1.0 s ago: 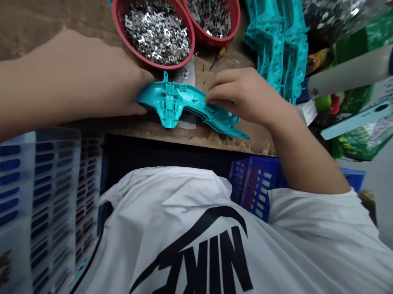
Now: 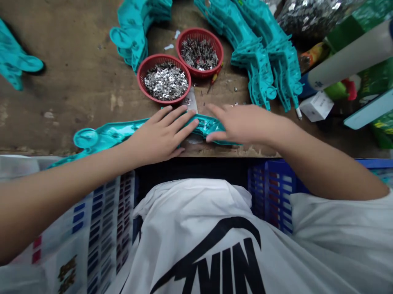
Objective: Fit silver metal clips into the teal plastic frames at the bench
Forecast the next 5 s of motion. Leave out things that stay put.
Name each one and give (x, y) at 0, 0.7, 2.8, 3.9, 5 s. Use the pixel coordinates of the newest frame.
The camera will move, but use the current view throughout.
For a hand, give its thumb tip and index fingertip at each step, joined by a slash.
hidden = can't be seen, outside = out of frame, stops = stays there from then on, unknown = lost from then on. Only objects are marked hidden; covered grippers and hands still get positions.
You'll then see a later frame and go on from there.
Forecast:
stack of teal plastic frames: (169, 129) (168, 130) (172, 123) (169, 117) (171, 115)
small red and yellow screwdriver: (214, 79) (227, 108) hidden hidden hidden
left hand: (182, 150)/(200, 121) (181, 145)/(197, 123) (181, 133)/(194, 109) (176, 127)/(192, 105) (177, 135)/(195, 112)
right hand: (209, 130)/(206, 102) (214, 89)/(203, 88) (207, 112)/(202, 115) (205, 116)/(197, 113) unknown

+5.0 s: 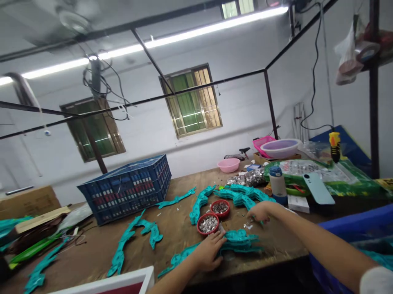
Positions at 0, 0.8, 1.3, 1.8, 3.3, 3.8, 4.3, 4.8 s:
stack of teal plastic frames: (212, 246) (219, 239) (212, 244) (215, 243) (217, 242) (218, 241) (218, 242) (216, 244)
small red and yellow screwdriver: hidden hidden hidden (233, 223) (226, 220) (226, 222) (230, 219) hidden

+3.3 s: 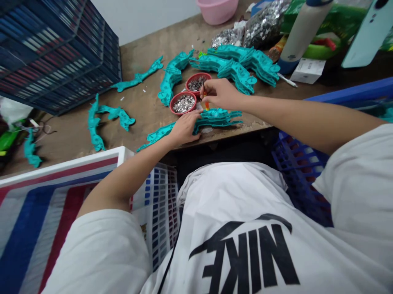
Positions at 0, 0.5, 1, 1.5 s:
right hand: (198, 97)/(195, 96) (203, 99)/(198, 97) (209, 93)/(205, 91) (209, 118)/(202, 110)

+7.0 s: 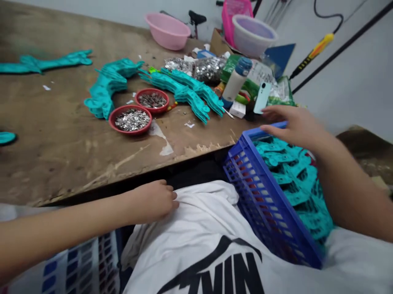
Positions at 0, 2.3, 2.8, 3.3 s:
stack of teal plastic frames: (181, 94) (341, 229) (321, 227) (346, 228)
right hand: (261, 128)/(258, 112) (331, 227)/(340, 213) (309, 218)/(318, 207) (339, 145)/(348, 133)

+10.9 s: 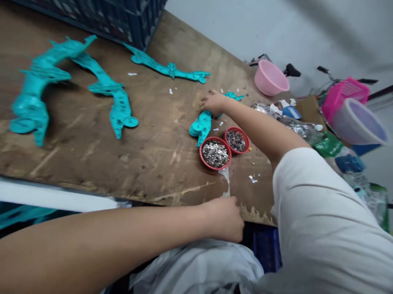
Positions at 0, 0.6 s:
curved stack of teal plastic frames: (210, 110) outside
left hand: (232, 233)/(227, 233) (243, 219)/(254, 222)
right hand: (207, 116)/(200, 112) (252, 34)/(261, 37)

